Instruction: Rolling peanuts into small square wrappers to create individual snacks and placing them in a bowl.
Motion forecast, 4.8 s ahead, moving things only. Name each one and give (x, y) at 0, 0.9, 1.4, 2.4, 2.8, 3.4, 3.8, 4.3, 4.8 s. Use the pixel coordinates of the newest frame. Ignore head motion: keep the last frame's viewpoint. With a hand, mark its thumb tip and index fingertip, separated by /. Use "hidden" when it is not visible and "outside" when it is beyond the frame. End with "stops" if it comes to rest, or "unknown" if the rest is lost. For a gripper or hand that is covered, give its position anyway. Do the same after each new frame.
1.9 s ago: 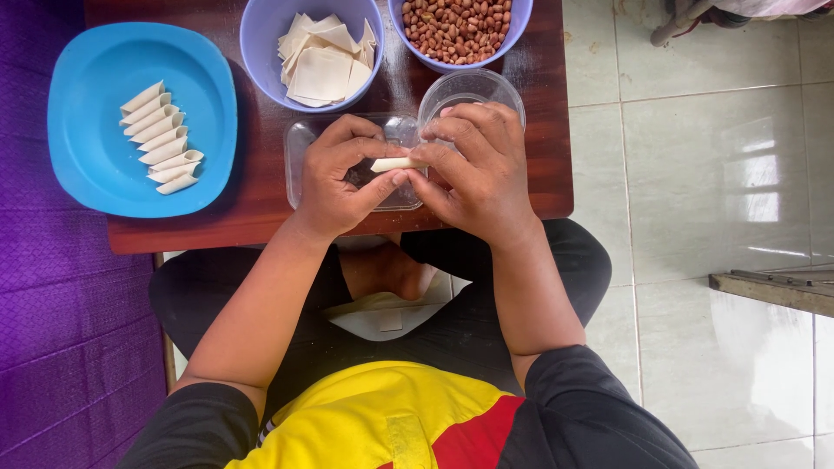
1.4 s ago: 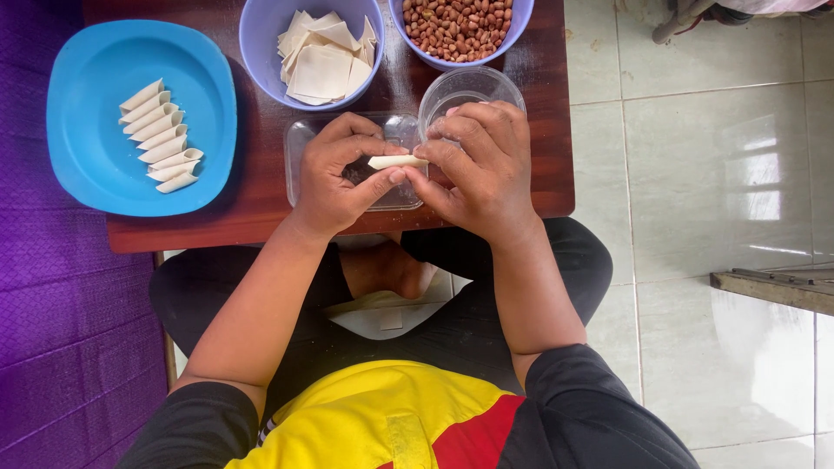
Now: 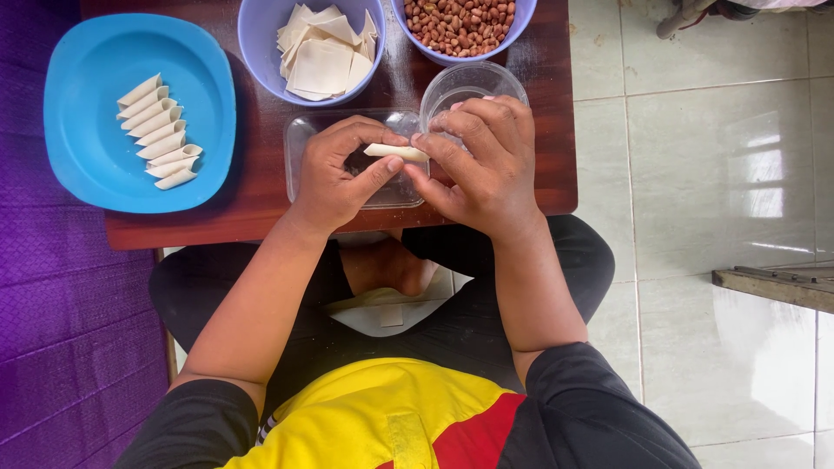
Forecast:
left hand: (402, 158)/(403, 143) (405, 162)/(401, 147) (402, 160)/(396, 149) (407, 170)/(399, 155) (411, 176)/(401, 150) (399, 168)/(391, 139) (400, 174)/(384, 147) stops
right hand: (411, 156)/(413, 139) (414, 151)/(418, 144) (413, 155)/(418, 141) (409, 160)/(410, 158) (407, 159)/(411, 158) (405, 168)/(414, 156) (412, 174)/(419, 153) (406, 185)/(411, 165) (404, 201)/(412, 169)

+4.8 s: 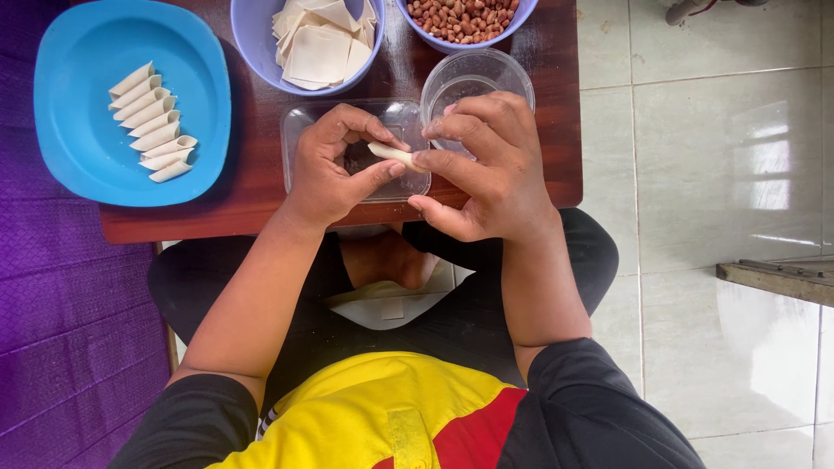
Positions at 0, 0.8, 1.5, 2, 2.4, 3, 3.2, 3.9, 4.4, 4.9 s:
rolled white wrapper snack: (395, 155) (398, 156) (401, 156) (401, 155) (405, 155) (406, 152) (413, 150) (413, 152) (409, 155) (401, 145)
left hand: (402, 171)/(381, 139) (402, 170)/(381, 142) (402, 168)/(383, 141) (400, 166)/(381, 139) (401, 166)/(380, 139) (402, 167)/(383, 123) (397, 171)/(387, 118) (408, 163)/(397, 128) (409, 152)/(400, 114) (409, 149)/(400, 110)
right hand: (409, 195)/(417, 161) (411, 175)/(422, 148) (409, 175)/(423, 152) (409, 172)/(423, 155) (410, 165)/(426, 146) (414, 158)/(427, 151) (417, 154)/(431, 149) (418, 153)/(431, 145) (422, 145)/(433, 134) (414, 149)/(425, 141)

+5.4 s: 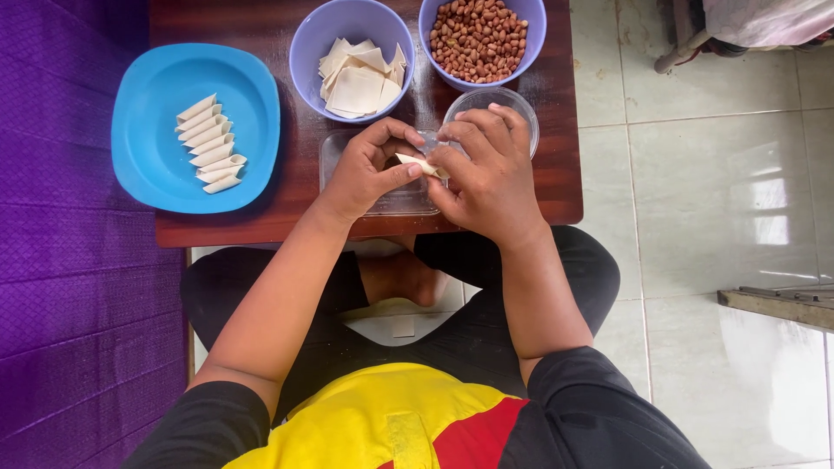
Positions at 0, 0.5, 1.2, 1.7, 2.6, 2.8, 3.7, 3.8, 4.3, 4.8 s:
right hand: (427, 168)/(435, 160) (426, 171)/(432, 154) (426, 169)/(434, 158) (428, 178)/(433, 161) (426, 192)/(436, 163) (429, 188)/(443, 165) (425, 181)/(435, 161) (426, 178)/(435, 158) (418, 173)/(419, 161) (420, 165)/(424, 159)

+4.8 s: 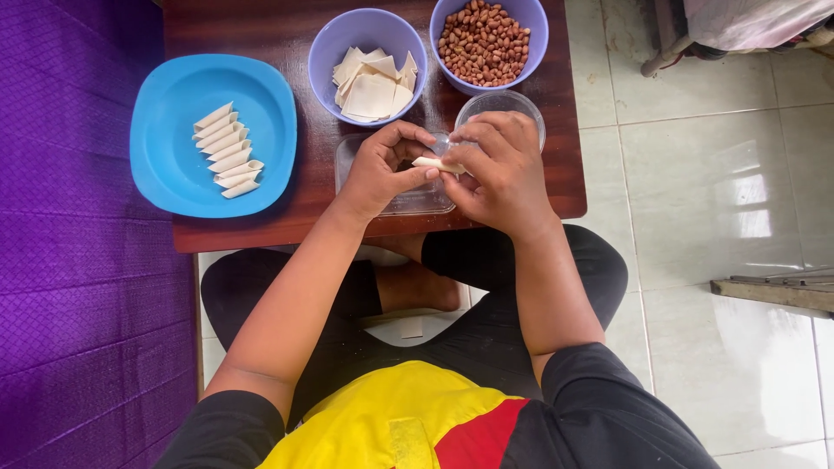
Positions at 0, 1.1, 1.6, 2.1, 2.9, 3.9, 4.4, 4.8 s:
right hand: (439, 164)/(443, 157) (439, 167)/(440, 151) (445, 161)/(448, 152) (441, 163)/(449, 154) (445, 164)/(450, 156) (444, 170)/(447, 160) (456, 168)/(459, 163) (449, 181)/(455, 176)

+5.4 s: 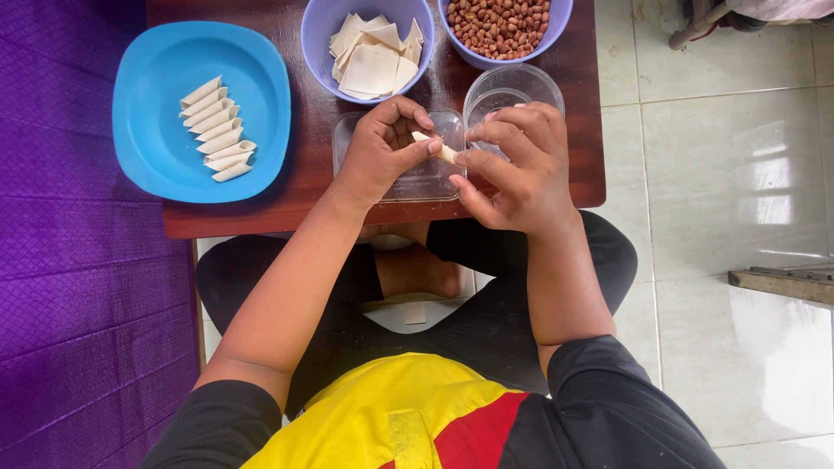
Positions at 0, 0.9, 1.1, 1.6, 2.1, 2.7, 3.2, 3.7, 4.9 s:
rolled white wrapper snack: (438, 147) (443, 164) (451, 183) (411, 223) (379, 233) (369, 252) (365, 260) (394, 275) (402, 238)
left hand: (438, 144)/(425, 123) (445, 167)/(430, 154) (447, 189)/(430, 178) (408, 232)/(397, 227) (378, 233)/(368, 222) (367, 252)/(367, 241) (365, 261)/(365, 268) (381, 275)/(378, 276) (400, 238)/(402, 238)
right hand: (450, 171)/(457, 160) (442, 170)/(446, 159) (442, 185)/(446, 178) (409, 224)/(412, 208) (377, 233)/(373, 224) (366, 248)/(373, 243) (366, 261)/(366, 257) (390, 279)/(390, 269) (404, 246)/(404, 242)

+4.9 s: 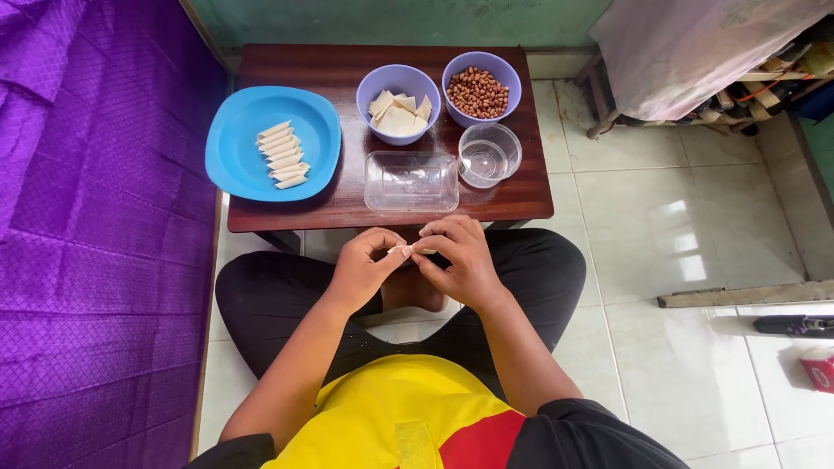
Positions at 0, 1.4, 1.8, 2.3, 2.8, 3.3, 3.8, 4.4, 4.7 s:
rolled white wrapper snack: (409, 250) (348, 215) (329, 213) (308, 197) (284, 170) stops
blue plastic plate: (274, 143) (274, 143) (258, 153) (264, 182) (271, 187) stops
left hand: (405, 254)/(407, 254) (289, 210)/(267, 184) (282, 220)/(274, 206) (269, 262)/(274, 244) (256, 212)/(251, 198) (263, 186)/(263, 167) (268, 184)/(273, 176) (264, 183)/(271, 178) (260, 183)/(270, 177)
right hand: (412, 253)/(414, 248) (348, 218)/(350, 211) (328, 216)/(329, 207) (311, 200)/(313, 192) (291, 171)/(294, 165) (289, 169)/(291, 162) (292, 171)/(293, 168) (294, 170)/(290, 167) (293, 171)/(288, 164)

